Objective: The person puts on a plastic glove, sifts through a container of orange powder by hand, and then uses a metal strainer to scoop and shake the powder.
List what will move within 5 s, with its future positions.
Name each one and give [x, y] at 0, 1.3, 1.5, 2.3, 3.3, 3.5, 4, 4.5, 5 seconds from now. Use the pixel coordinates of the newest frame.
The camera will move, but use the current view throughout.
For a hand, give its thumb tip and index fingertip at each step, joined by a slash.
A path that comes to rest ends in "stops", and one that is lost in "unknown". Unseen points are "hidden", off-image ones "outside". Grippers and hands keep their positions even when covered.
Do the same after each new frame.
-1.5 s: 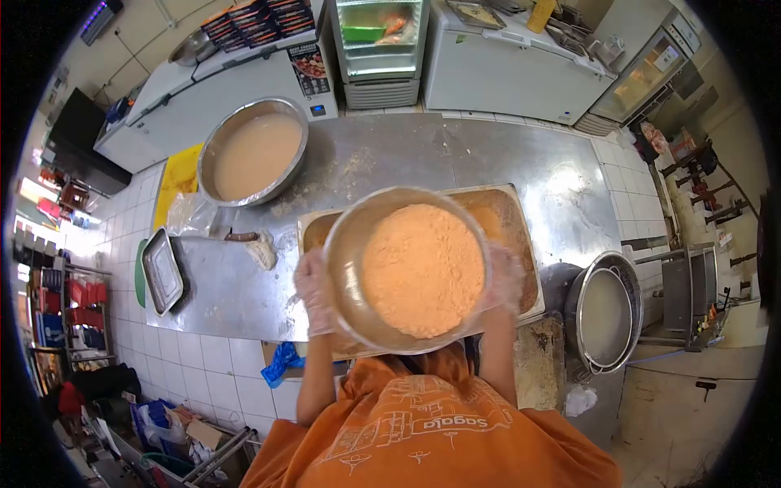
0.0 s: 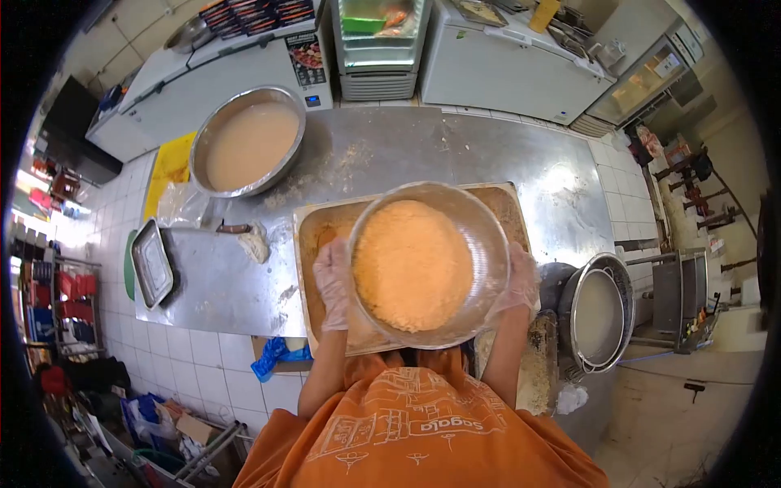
round metal strainer with orange powder: [428, 265] [428, 263] [391, 264] [438, 264] [442, 263] [393, 260] [443, 266] [391, 269] [447, 265]
left hand: [329, 245]/[335, 246] [333, 242]/[341, 243] [303, 245]/[315, 242] [336, 241]/[341, 243] [338, 248]/[341, 244] [311, 245]/[317, 242] [334, 255]/[339, 254] [304, 256]/[317, 253] [341, 254]/[342, 248]
right hand: [506, 246]/[501, 246] [513, 245]/[504, 240] [492, 250]/[491, 249] [503, 254]/[503, 252] [516, 244]/[510, 241] [500, 238]/[495, 243] [505, 250]/[501, 250] [486, 255]/[490, 247] [527, 255]/[515, 250]

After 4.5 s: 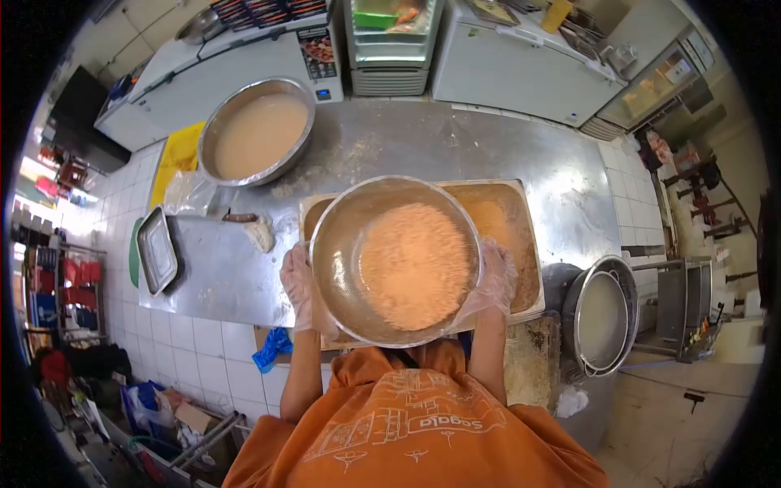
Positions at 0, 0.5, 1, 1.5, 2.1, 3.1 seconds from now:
round metal strainer with orange powder: [395, 261] [452, 259] [399, 258] [455, 257] [421, 253] [418, 251]
left hand: [308, 245]/[321, 243] [346, 244]/[347, 238] [320, 238]/[326, 237] [359, 238]/[363, 235] [339, 249]/[339, 242] [324, 243]/[328, 239]
right hand: [492, 251]/[496, 243] [533, 252]/[521, 248] [496, 254]/[493, 255] [515, 260]/[520, 252] [491, 259]/[497, 254] [505, 242]/[503, 241]

